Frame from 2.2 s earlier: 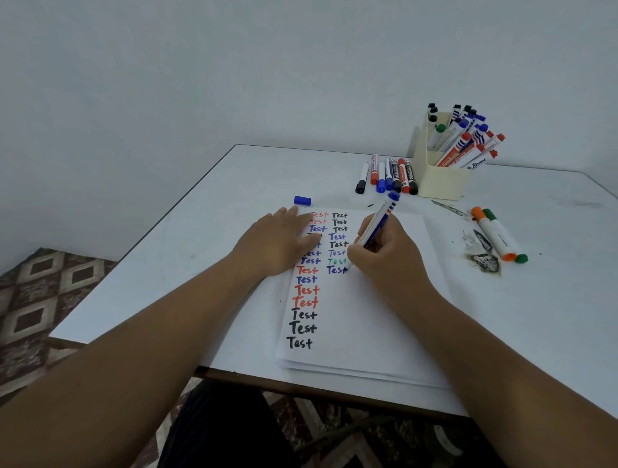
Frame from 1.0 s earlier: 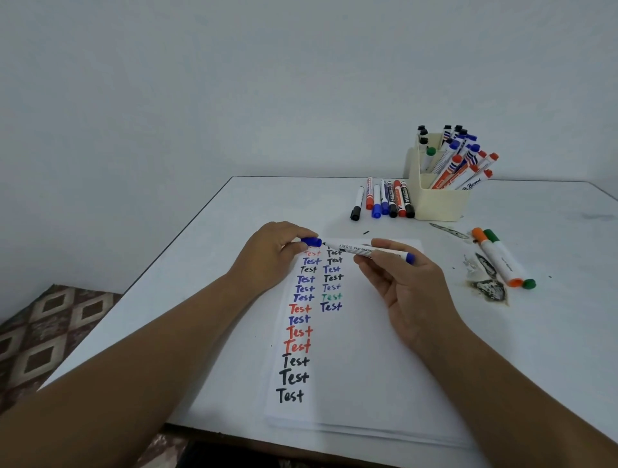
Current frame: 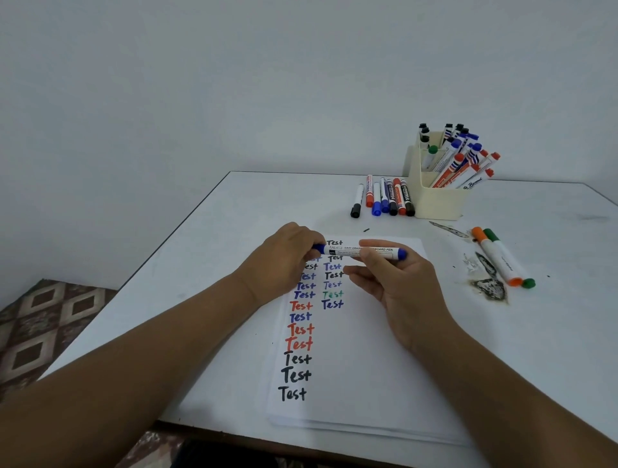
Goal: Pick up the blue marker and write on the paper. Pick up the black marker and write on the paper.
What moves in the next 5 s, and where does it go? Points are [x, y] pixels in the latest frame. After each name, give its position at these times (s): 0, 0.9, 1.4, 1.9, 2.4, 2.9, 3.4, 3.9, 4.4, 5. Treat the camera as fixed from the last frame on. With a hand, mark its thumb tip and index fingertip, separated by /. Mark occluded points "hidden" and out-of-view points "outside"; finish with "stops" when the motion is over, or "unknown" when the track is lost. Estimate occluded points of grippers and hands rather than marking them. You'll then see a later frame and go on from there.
white marker with blue end: [365, 252] [448, 121] [454, 113] hidden hidden hidden hidden hidden hidden hidden
blue marker cap: [318, 249] [410, 150] [441, 146] hidden hidden hidden hidden hidden hidden hidden
white marker with black end: [358, 198] [358, 198] [358, 198] [358, 198] [358, 198] [352, 200] [321, 216] [317, 220] [338, 215] [339, 220]
black marker cap: [355, 210] [355, 210] [355, 210] [355, 210] [355, 210] [349, 208] [350, 203] [352, 220] [306, 232] hidden
left hand: [314, 251]/[319, 247] [329, 255]/[321, 232] [328, 254]/[321, 232] [328, 253]/[321, 230] [328, 252]/[316, 225] [325, 239]/[309, 215] [306, 227]/[301, 234] [316, 233]/[294, 203] [317, 232]/[316, 217] [318, 233]/[316, 227]
right hand: [365, 251]/[362, 244] [460, 115]/[461, 95] [465, 97]/[463, 84] [462, 126]/[443, 113] [387, 190]/[357, 190] [354, 208]/[351, 207] [360, 207]/[354, 196] [327, 224]/[330, 214] [332, 221]/[335, 211] [328, 221]/[332, 222]

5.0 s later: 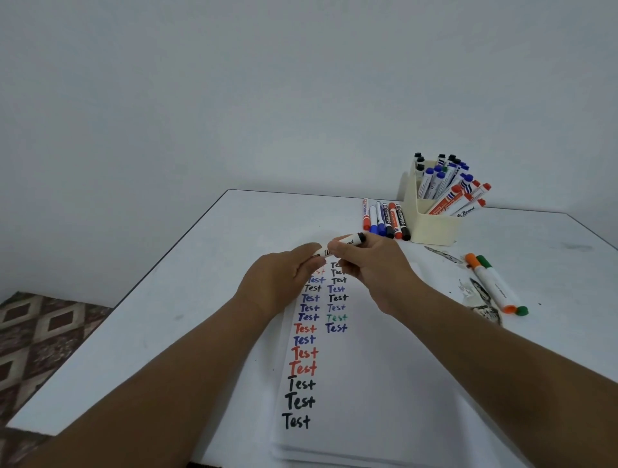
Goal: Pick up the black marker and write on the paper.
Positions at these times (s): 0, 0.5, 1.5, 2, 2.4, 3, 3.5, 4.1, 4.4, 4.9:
white marker with black end: [341, 244] [363, 268] [366, 305] [362, 312] [367, 306] [365, 312] [369, 310] [379, 301] [390, 290] [372, 295]
black marker cap: hidden hidden [291, 270] [291, 270] [291, 270] [291, 270] [291, 270] [288, 270] [293, 267] [311, 278]
left hand: [319, 256]/[316, 250] [316, 258]/[305, 236] [317, 288]/[272, 263] [318, 289]/[272, 263] [317, 289]/[273, 263] [317, 289]/[272, 264] [317, 289]/[272, 265] [302, 274]/[276, 284] [286, 267]/[291, 265] [298, 278]/[312, 272]
right hand: [331, 245]/[334, 246] [364, 253]/[364, 256] [349, 306]/[349, 306] [345, 311]/[346, 315] [350, 307]/[349, 308] [351, 312]/[351, 315] [353, 310]/[354, 312] [364, 304]/[364, 306] [372, 288]/[376, 284] [361, 298]/[364, 284]

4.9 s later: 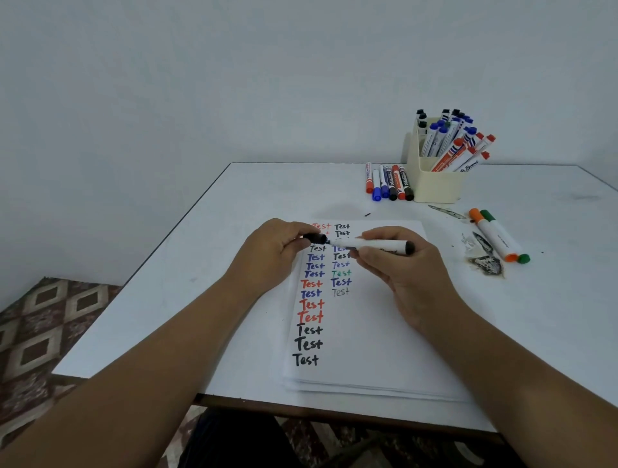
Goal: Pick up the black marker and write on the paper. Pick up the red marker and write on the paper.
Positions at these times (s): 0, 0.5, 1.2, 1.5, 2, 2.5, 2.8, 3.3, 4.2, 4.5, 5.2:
white marker with black end: [372, 245] [365, 251] [387, 234] [388, 222] [468, 65] [441, 105] hidden hidden hidden hidden hidden
black marker cap: [315, 238] [319, 246] [345, 232] [350, 233] [441, 106] hidden hidden hidden hidden hidden hidden
white marker with red end: [369, 176] [369, 176] [369, 176] [369, 176] [369, 176] [369, 176] [369, 176] [369, 176] [319, 204] [329, 212] [368, 184]
red marker cap: [370, 187] [370, 187] [370, 187] [370, 187] [370, 187] [370, 187] [370, 187] [370, 187] [338, 195] [359, 206] [335, 207]
left hand: [303, 238]/[316, 232] [313, 246]/[319, 244] [342, 258]/[321, 219] [338, 239]/[320, 229] [333, 226]/[315, 213] [331, 226]/[318, 211] [332, 225]/[319, 211] [331, 225]/[317, 211] [311, 212]/[298, 182] [312, 209]/[307, 212] [336, 226]/[312, 187]
right hand: [362, 251]/[364, 238] [351, 256]/[353, 240] [383, 233]/[389, 226] [387, 219]/[404, 201] [471, 66]/[480, 21] [446, 91]/[435, 87] [440, 96]/[424, 96] [364, 188]/[361, 173] [349, 196]/[327, 194] [353, 213]/[350, 207] [345, 194]/[341, 194]

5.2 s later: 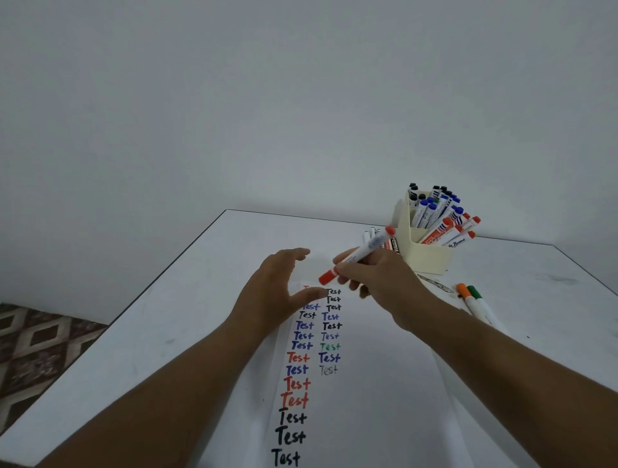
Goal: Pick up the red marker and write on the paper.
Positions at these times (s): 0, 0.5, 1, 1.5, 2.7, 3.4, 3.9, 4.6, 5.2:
white marker with red end: [361, 253] [350, 271] [351, 270] [380, 285] [366, 343] [368, 346] [375, 340] [375, 338] [389, 327]
red marker cap: [327, 277] [306, 274] hidden hidden [285, 273] stops
left hand: [327, 293]/[305, 251] [314, 277]/[312, 268] [319, 281]/[319, 269] [323, 286]/[297, 262] [304, 307]/[263, 278] [303, 307]/[263, 279] [303, 307]/[262, 279] [303, 306]/[265, 277] [302, 300]/[291, 268]
right hand: [338, 265]/[334, 263] [334, 271]/[335, 267] [333, 268]/[333, 275] [372, 271]/[370, 283] [326, 363]/[336, 366] [329, 367]/[340, 372] [338, 360]/[350, 368] [342, 362]/[357, 369] [348, 339]/[356, 340]

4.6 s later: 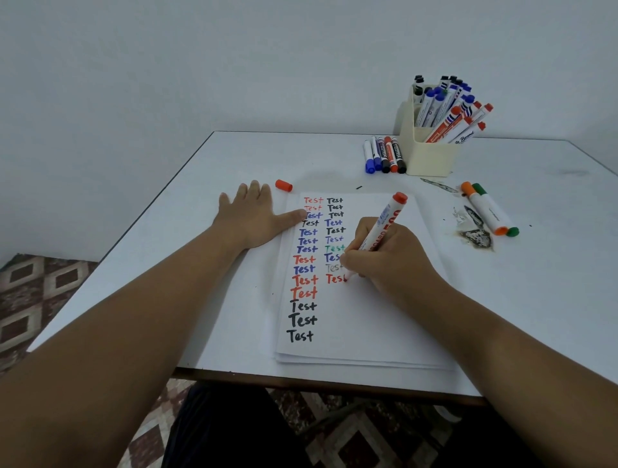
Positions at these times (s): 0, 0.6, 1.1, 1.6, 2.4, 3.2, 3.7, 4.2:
white marker with red end: [378, 233] [392, 220] [398, 217] [391, 218] [357, 212] [352, 220] [354, 216] [436, 145]
red marker cap: [284, 185] [284, 185] [279, 194] [269, 196] [289, 196] [303, 211] [306, 208] [387, 155]
left hand: [305, 215]/[263, 193] [303, 209]/[289, 181] [280, 200]/[277, 192] [271, 197]/[275, 184] [285, 201]/[289, 187] [299, 217]/[300, 205] [310, 216]/[308, 194] [320, 220]/[309, 191]
right hand: [346, 256]/[360, 258] [350, 234]/[359, 233] [354, 225]/[364, 221] [364, 216]/[376, 211] [367, 213]/[359, 207] [353, 217]/[347, 208] [356, 211]/[350, 206] [438, 141]/[439, 143]

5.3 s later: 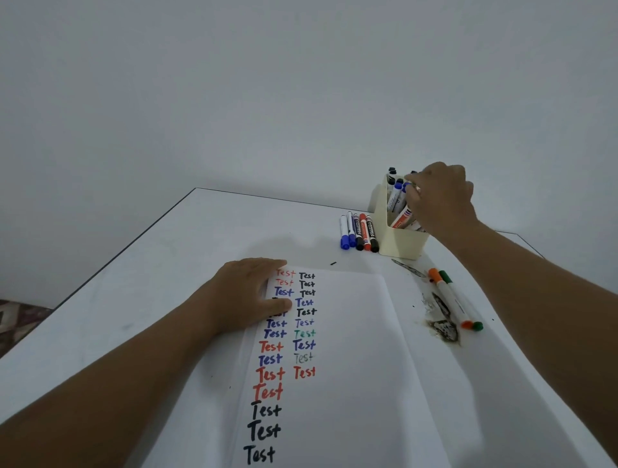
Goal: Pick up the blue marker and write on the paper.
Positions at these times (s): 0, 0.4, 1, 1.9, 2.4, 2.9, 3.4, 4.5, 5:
thick white marker with blue end: [344, 230] [344, 230] [342, 230] [293, 268] [315, 262] [302, 262] [291, 264] [339, 309] [333, 352]
wide blue marker cap: [345, 242] [345, 242] [339, 245] [331, 267] [283, 278] [265, 271] hidden [250, 258] [250, 262]
left hand: [292, 300]/[284, 258] [290, 299]/[284, 262] [290, 298]/[284, 261] [272, 268]/[267, 271] [290, 285]/[273, 239] [278, 276]/[275, 259] [277, 273]/[272, 268] [286, 287]/[265, 243] [290, 303]/[294, 282]
right hand: [416, 184]/[413, 188] [369, 221]/[343, 216] [358, 236]/[341, 245] [318, 272]/[318, 256] [297, 276]/[300, 269] [297, 258]/[299, 255] [282, 250]/[291, 265] [329, 304]/[338, 292] [313, 349]/[312, 354]

